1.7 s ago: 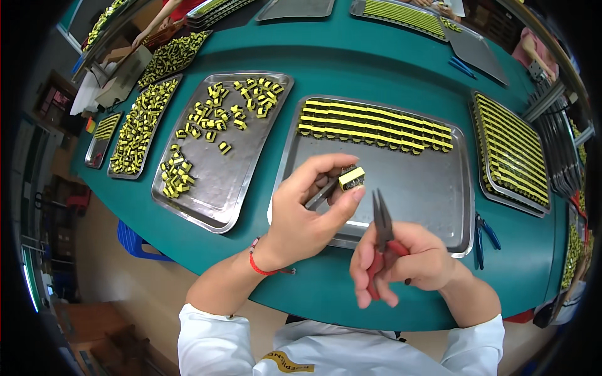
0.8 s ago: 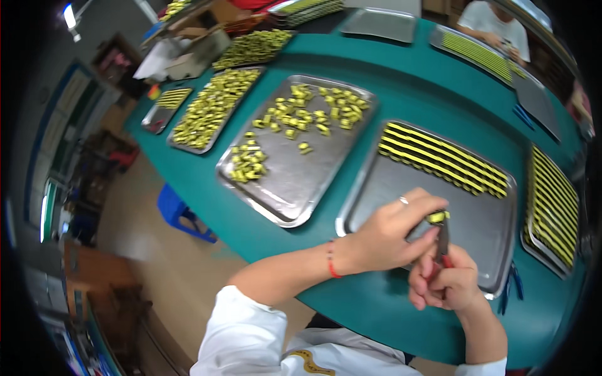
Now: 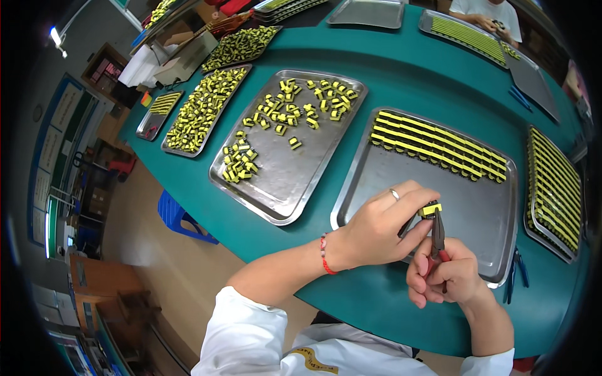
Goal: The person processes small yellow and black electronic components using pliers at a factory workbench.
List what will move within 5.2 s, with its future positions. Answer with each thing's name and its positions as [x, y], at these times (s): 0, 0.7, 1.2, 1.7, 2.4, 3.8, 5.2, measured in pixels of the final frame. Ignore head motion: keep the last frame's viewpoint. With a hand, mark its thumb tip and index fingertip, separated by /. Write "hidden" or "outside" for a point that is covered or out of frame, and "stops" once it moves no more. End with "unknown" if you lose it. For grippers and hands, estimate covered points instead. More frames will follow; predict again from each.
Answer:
red-handled needle-nose pliers: [437, 248] [434, 254] [423, 252] [428, 254] [425, 253] [452, 255] [466, 230]
flat gray metal block: [407, 226] [406, 230] [390, 218] [394, 223] [392, 217] [397, 220] [402, 223]
yellow and black transformer: [431, 210] [428, 217] [416, 204] [421, 211] [421, 208] [422, 237] [406, 226]
left hand: [420, 220]/[436, 196] [418, 223]/[435, 201] [411, 209]/[425, 190] [416, 214]/[432, 196] [420, 216]/[424, 195] [373, 174]/[426, 182] [423, 209]/[424, 187]
right hand: [437, 285]/[421, 270] [429, 290]/[417, 276] [427, 293]/[405, 278] [429, 291]/[411, 279] [431, 295]/[407, 279] [417, 253]/[432, 216] [443, 227]/[444, 205]

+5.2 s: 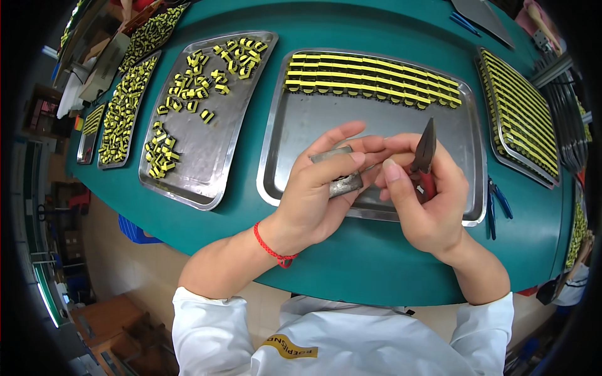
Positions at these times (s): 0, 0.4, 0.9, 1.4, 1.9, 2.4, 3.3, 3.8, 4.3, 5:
red-handled needle-nose pliers: [422, 167] [404, 183] [397, 178] [400, 183] [413, 195] [413, 239] [451, 91] [438, 102] [463, 105] [398, 205]
flat gray metal block: [339, 173] [324, 163] hidden hidden hidden [328, 171] [307, 143] [297, 129] [314, 147] [323, 161]
yellow and black transformer: [344, 176] [335, 173] [362, 181] [366, 183] [369, 185] [389, 184] [440, 105] [434, 108] [434, 107] [432, 102]
yellow and black transformer: [207, 116] [207, 116] [207, 116] [207, 116] [207, 116] [207, 116] [210, 105] [331, 118] [345, 131] [354, 146]
left hand: [359, 150]/[359, 125] [360, 158]/[352, 122] [369, 189]/[390, 135] [369, 185]/[380, 133] [317, 111]/[346, 120] [370, 169]/[377, 166] [220, 108]/[206, 105] [334, 123]/[327, 115] [361, 148]/[352, 120] [359, 162]/[366, 112]
right hand: [390, 169]/[386, 141] [365, 194]/[367, 159] [365, 197]/[363, 168] [360, 200]/[363, 175] [363, 202]/[381, 178] [372, 196]/[402, 187] [441, 108]/[450, 101] [433, 113]/[438, 103] [436, 120]/[436, 101] [412, 257]/[376, 241]

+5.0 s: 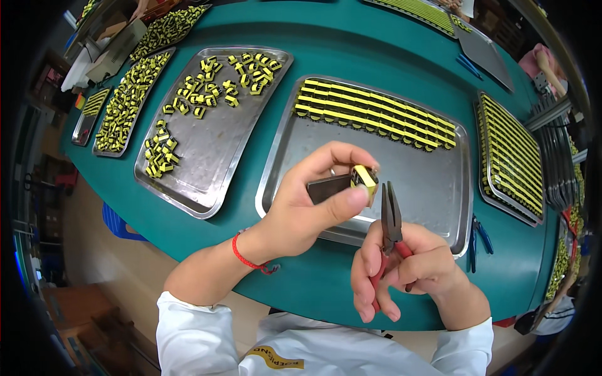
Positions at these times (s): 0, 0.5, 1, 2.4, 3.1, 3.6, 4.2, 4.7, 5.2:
red-handled needle-nose pliers: [391, 235] [382, 240] [381, 233] [372, 240] [376, 230] [374, 232] [375, 227] [402, 218] [395, 224]
flat gray metal block: [328, 189] [328, 216] [333, 205] [328, 201] [332, 205] [325, 204] [332, 202] [337, 206] [334, 202]
yellow and black transformer: [364, 180] [367, 184] [369, 185] [361, 181] [364, 184] [364, 183] [369, 185] [376, 194] [357, 207]
left hand: [363, 194]/[372, 148] [345, 181]/[389, 169] [356, 200]/[379, 159] [358, 190]/[363, 161] [349, 187]/[368, 161] [355, 190]/[367, 162] [358, 191]/[372, 165] [374, 202]/[377, 184] [296, 156]/[375, 157]
right hand: [399, 282]/[369, 266] [393, 286]/[361, 272] [387, 279]/[360, 261] [393, 284]/[350, 267] [386, 275]/[358, 259] [393, 279]/[355, 266] [388, 269]/[359, 260] [364, 209]/[389, 188] [353, 223]/[366, 195]

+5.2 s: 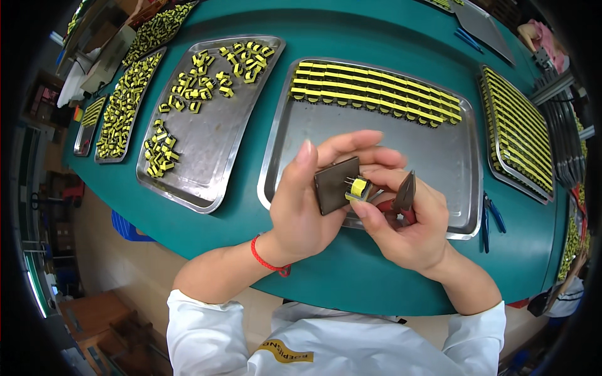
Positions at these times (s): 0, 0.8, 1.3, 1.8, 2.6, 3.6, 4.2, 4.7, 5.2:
red-handled needle-nose pliers: [403, 205] [398, 206] [470, 239] [462, 340] [399, 214] [385, 196] [427, 180] [359, 236] [356, 221]
flat gray metal block: [336, 185] [355, 168] [344, 184] [338, 171] [349, 188] [350, 182] [336, 177] [328, 173] [328, 170]
yellow and black transformer: [359, 189] [361, 195] [349, 174] [342, 169] [356, 183] [350, 177] [341, 175] [333, 173] [338, 172]
left hand: [292, 139]/[377, 135] [339, 159]/[382, 142] [349, 142]/[363, 129] [351, 150]/[355, 121] [334, 135]/[382, 146] [333, 143]/[374, 151] [352, 149]/[369, 137] [343, 150]/[349, 129] [344, 149]/[353, 135]
right hand: [358, 207]/[371, 176] [357, 211]/[370, 188] [423, 277]/[425, 268] outside [377, 197]/[368, 177] [371, 186]/[364, 175] [403, 190]/[390, 154] [382, 272]/[344, 256] [383, 264]/[345, 252]

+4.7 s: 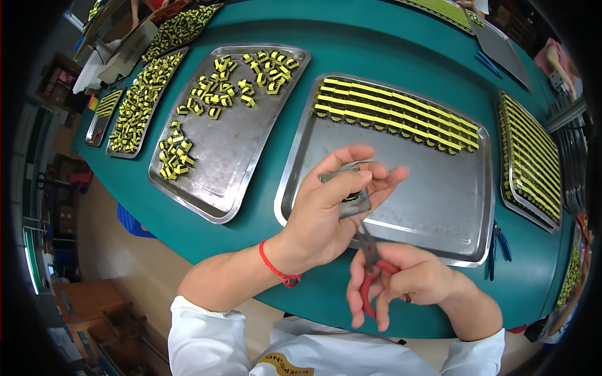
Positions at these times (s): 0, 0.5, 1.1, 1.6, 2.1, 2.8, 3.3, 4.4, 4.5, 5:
red-handled needle-nose pliers: [372, 258] [370, 243] [373, 243] [374, 245] [377, 246] [447, 212] [410, 228] [407, 196] [405, 198] [375, 266]
flat gray metal block: [347, 195] [348, 193] [350, 197] [351, 199] [353, 200] [359, 208] [369, 213] [356, 204] [356, 204] [344, 195]
yellow and black transformer: [352, 195] [358, 196] [359, 198] [359, 201] [362, 204] [368, 206] [372, 211] hidden hidden [348, 195]
left hand: [364, 173]/[371, 151] [366, 173]/[375, 159] [365, 177]/[377, 163] [366, 179]/[378, 164] [370, 184]/[384, 173] [349, 151]/[396, 173] [357, 167]/[397, 184] [381, 203]/[397, 183] [379, 202]/[395, 186] [361, 179]/[373, 155]
right hand: [391, 295]/[355, 278] [393, 288]/[356, 273] [398, 284]/[363, 273] [405, 288]/[364, 274] [405, 285]/[374, 275] [400, 238]/[403, 209] [391, 222]/[382, 201] [374, 217]/[391, 192] [373, 217]/[390, 191] [406, 301]/[366, 277]

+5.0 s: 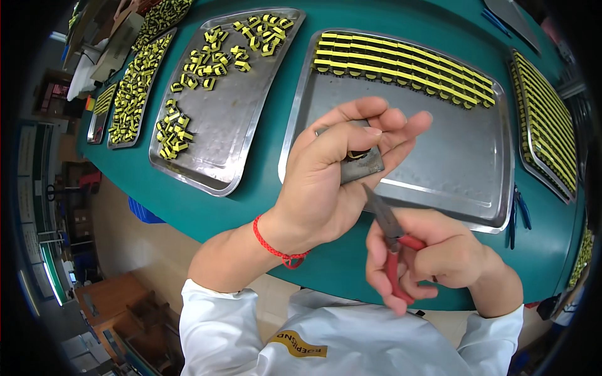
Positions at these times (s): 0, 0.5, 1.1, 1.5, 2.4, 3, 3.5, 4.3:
red-handled needle-nose pliers: [392, 233] [382, 216] [388, 215] [383, 204] [402, 348] [436, 289] [439, 297] [438, 282]
flat gray metal block: [353, 152] [353, 155] [357, 159] [354, 155] [350, 154] [391, 282] [386, 286] [378, 291]
yellow and black transformer: [357, 152] [361, 159] [362, 159] [363, 160] [346, 144] [396, 274] [407, 279] [423, 288]
left hand: [371, 132]/[382, 106] [370, 141]/[388, 110] [374, 149]/[389, 128] [371, 139]/[383, 125] [361, 116]/[360, 107] [373, 253]/[436, 256] [413, 296]/[440, 256] [423, 306]/[428, 276]
right hand: [428, 273]/[383, 246] [412, 269]/[365, 251] [416, 262]/[383, 250] [411, 253]/[382, 238] outside/[377, 360] [382, 291]/[413, 261] [393, 297]/[419, 272] [445, 284]/[406, 288]

